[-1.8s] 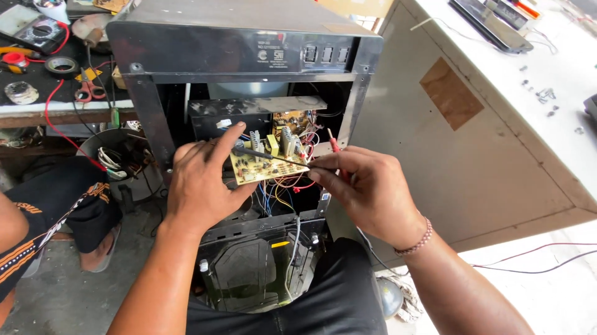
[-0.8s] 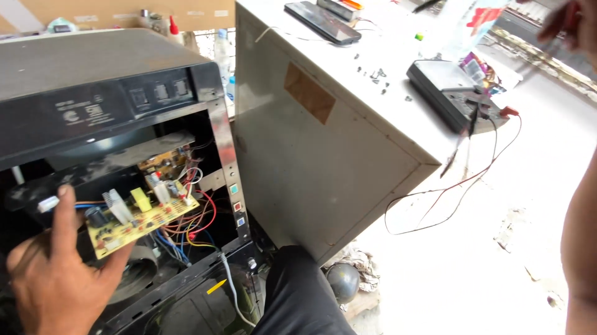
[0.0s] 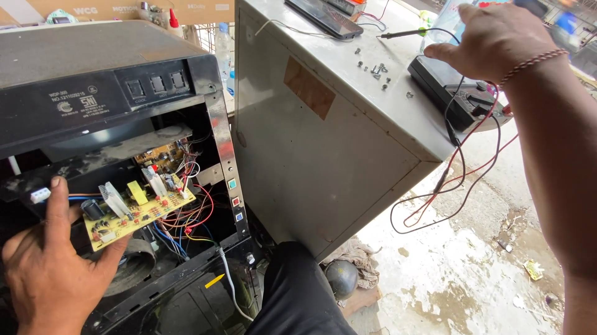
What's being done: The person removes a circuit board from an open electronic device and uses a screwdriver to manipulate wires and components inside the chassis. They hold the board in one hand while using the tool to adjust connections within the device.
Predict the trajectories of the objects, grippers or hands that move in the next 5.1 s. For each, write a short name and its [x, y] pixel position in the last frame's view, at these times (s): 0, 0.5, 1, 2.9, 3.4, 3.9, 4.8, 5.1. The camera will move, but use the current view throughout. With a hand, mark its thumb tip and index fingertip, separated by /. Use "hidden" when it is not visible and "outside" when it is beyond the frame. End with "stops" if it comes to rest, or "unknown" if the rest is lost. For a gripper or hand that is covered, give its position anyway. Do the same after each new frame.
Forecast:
yellow circuit board with heat sinks: [138, 210] [149, 207] [149, 208] [185, 197] [227, 196] [253, 195] [137, 200] [131, 203]
yellow-handled screwdriver: hidden hidden hidden outside outside outside outside [107, 319]
left hand: [127, 232]/[54, 181] [135, 232]/[71, 180] [133, 234]/[87, 188] outside outside outside outside outside/[148, 322]
right hand: [425, 48]/[469, 21] [438, 60]/[469, 6] [374, 177]/[367, 134] [219, 197]/[209, 166] unknown

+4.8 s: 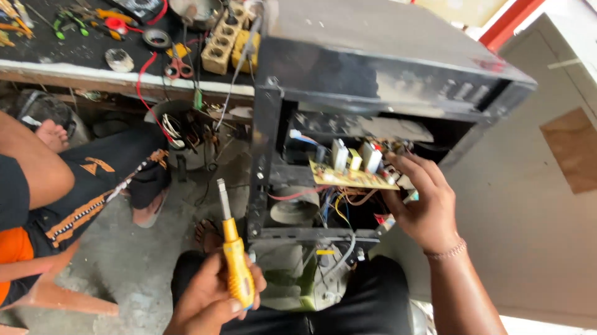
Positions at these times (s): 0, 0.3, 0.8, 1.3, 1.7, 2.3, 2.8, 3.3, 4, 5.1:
yellow circuit board with heat sinks: [353, 171] [355, 174] [355, 174] [353, 175] [346, 190] [344, 210] [356, 225] [353, 205] [336, 190] [383, 235]
yellow-handled screwdriver: [233, 247] [312, 258] [399, 250] [414, 265] [437, 236] [427, 227] [428, 230] [435, 240] [453, 236] [440, 238]
left hand: [241, 303]/[251, 263] [310, 310]/[312, 270] [378, 299]/[369, 274] [312, 176]/[319, 178] [320, 218]/[319, 197] [328, 247]/[328, 224] [345, 261]/[344, 243] [330, 229]/[335, 212] [307, 206]/[309, 183] [363, 263]/[358, 245]
right hand: [392, 184]/[390, 160] [425, 209]/[434, 190] [386, 262]/[373, 244] [406, 276]/[389, 258] [394, 229]/[388, 203] [387, 224]/[381, 198] [392, 226]/[383, 200] [393, 236]/[386, 213] [400, 223]/[403, 209] [400, 237]/[401, 219]

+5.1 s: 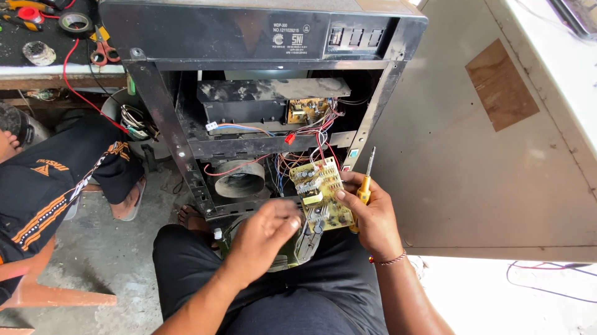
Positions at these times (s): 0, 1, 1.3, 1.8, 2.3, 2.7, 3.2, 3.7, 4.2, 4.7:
yellow circuit board with heat sinks: [322, 195] [322, 197] [324, 197] [334, 195] [343, 194] [326, 196] [291, 194] [273, 185] [282, 191] [282, 189]
yellow-handled screwdriver: [365, 189] [367, 187] [369, 188] [377, 181] [384, 180] [371, 185] [342, 196] [353, 195] [397, 173] [396, 170]
white connector with blue and brown wires: [211, 126] [198, 118] [184, 111] [214, 115] [168, 105] [236, 192] [261, 195] [237, 185] [252, 190] [253, 190]
red wire with small red connector: [309, 185] [309, 185] [309, 185] [309, 185] [309, 185] [309, 185] [309, 185] [309, 185] [372, 161] [367, 157]
left hand: [297, 223]/[298, 207] [206, 124]/[205, 108] [194, 116]/[191, 99] [220, 122]/[222, 104] [176, 113]/[176, 97] [250, 191]/[243, 187] [281, 224]/[264, 187] [256, 204]/[243, 171] [273, 217]/[257, 175] [276, 218]/[258, 174]
right hand: [338, 194]/[341, 177] [337, 195]/[344, 172] [341, 194]/[346, 173] [351, 190]/[354, 169] [363, 186]/[363, 169] [345, 192]/[348, 172] [313, 199]/[319, 179] [328, 197]/[328, 187] [364, 165]/[367, 157] [365, 165]/[380, 151]

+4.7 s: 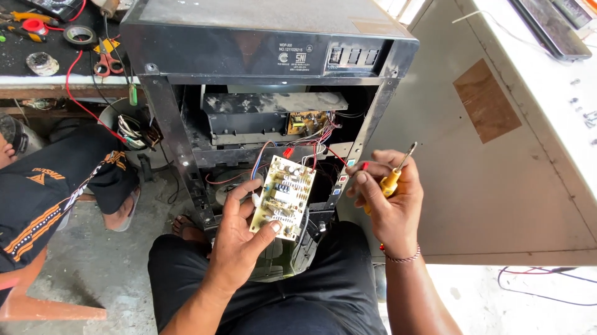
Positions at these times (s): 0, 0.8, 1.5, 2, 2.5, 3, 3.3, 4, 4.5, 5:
yellow circuit board with heat sinks: [284, 197] [285, 190] [282, 195] [281, 194] [276, 195] [287, 217] [283, 206] [282, 193] [276, 193] [246, 165]
yellow-handled screwdriver: [392, 180] [377, 188] [392, 163] [358, 190] [346, 163] [342, 152] [338, 153] [342, 173] [362, 204] [344, 265]
white connector with blue and brown wires: [256, 198] [257, 192] [259, 197] [260, 196] hidden hidden hidden hidden hidden [210, 146]
red wire with small red connector: [365, 167] [351, 182] [358, 158] [333, 188] [339, 154] [340, 165] [339, 168] [337, 170] [323, 189] [323, 189]
left hand: [277, 225]/[260, 183] [277, 221]/[260, 176] [279, 227]/[263, 182] [274, 225]/[265, 180] [262, 221]/[262, 176] [274, 244]/[276, 210] [278, 235]/[271, 194] [278, 215]/[261, 174] [274, 213]/[255, 164] [235, 158]/[232, 128]
right hand: [362, 175]/[376, 161] [352, 188]/[354, 185] [361, 161]/[364, 158] [335, 193]/[332, 188] [321, 162]/[326, 151] [319, 159]/[328, 143] [318, 162]/[322, 136] [320, 180]/[327, 167] [337, 202]/[343, 187] [332, 267]/[334, 261]

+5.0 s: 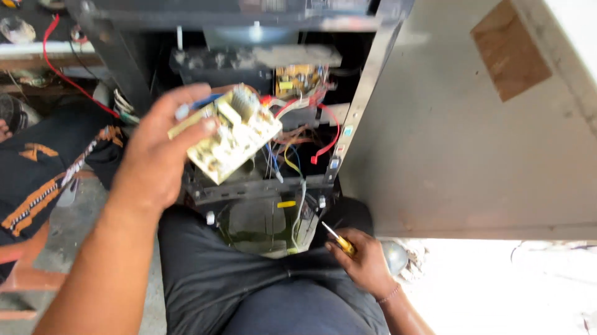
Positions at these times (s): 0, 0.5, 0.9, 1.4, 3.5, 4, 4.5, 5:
yellow circuit board with heat sinks: [227, 133] [228, 119] [236, 120] [237, 122] [213, 107] [230, 120] stops
yellow-handled screwdriver: [342, 243] [338, 264] [337, 259] [334, 257] [334, 251] [315, 238] [252, 201] [246, 204]
left hand: [211, 124]/[209, 90] [206, 93]/[201, 86] [208, 89]/[210, 82] [208, 96]/[214, 92] [165, 99]/[158, 115] [191, 90]/[179, 111] [196, 90]/[193, 104] [197, 90]/[193, 101]
right hand: [329, 245]/[332, 239] [325, 269]/[325, 265] [324, 266]/[323, 262] [321, 263]/[320, 259] [321, 256]/[322, 253] [303, 244]/[300, 238] [241, 210]/[258, 158] [237, 215]/[255, 159]

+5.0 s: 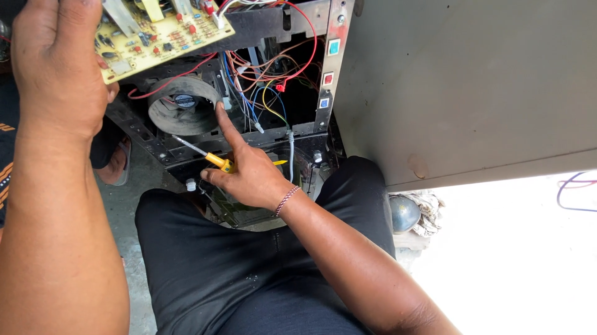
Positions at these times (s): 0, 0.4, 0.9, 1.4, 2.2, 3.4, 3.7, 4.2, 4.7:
yellow circuit board with heat sinks: [163, 37] [164, 36] [170, 35] [174, 30] [156, 15] [156, 10] [160, 13] stops
yellow-handled screwdriver: [215, 160] [239, 185] [279, 210] [303, 221] [303, 214] [302, 210] [302, 213] [252, 201] [232, 193]
left hand: outside/[104, 15] outside/[105, 22] outside outside [146, 32]/outside [118, 40]/outside [90, 61]/outside [239, 227]/[241, 218] [239, 227]/[233, 219]
right hand: [204, 175]/[219, 103] [225, 198]/[231, 161] [281, 226]/[277, 214] [298, 234]/[297, 215] [298, 227]/[296, 212] [302, 219]/[298, 215] [306, 213]/[292, 206] [250, 209]/[250, 193] [228, 202]/[228, 187]

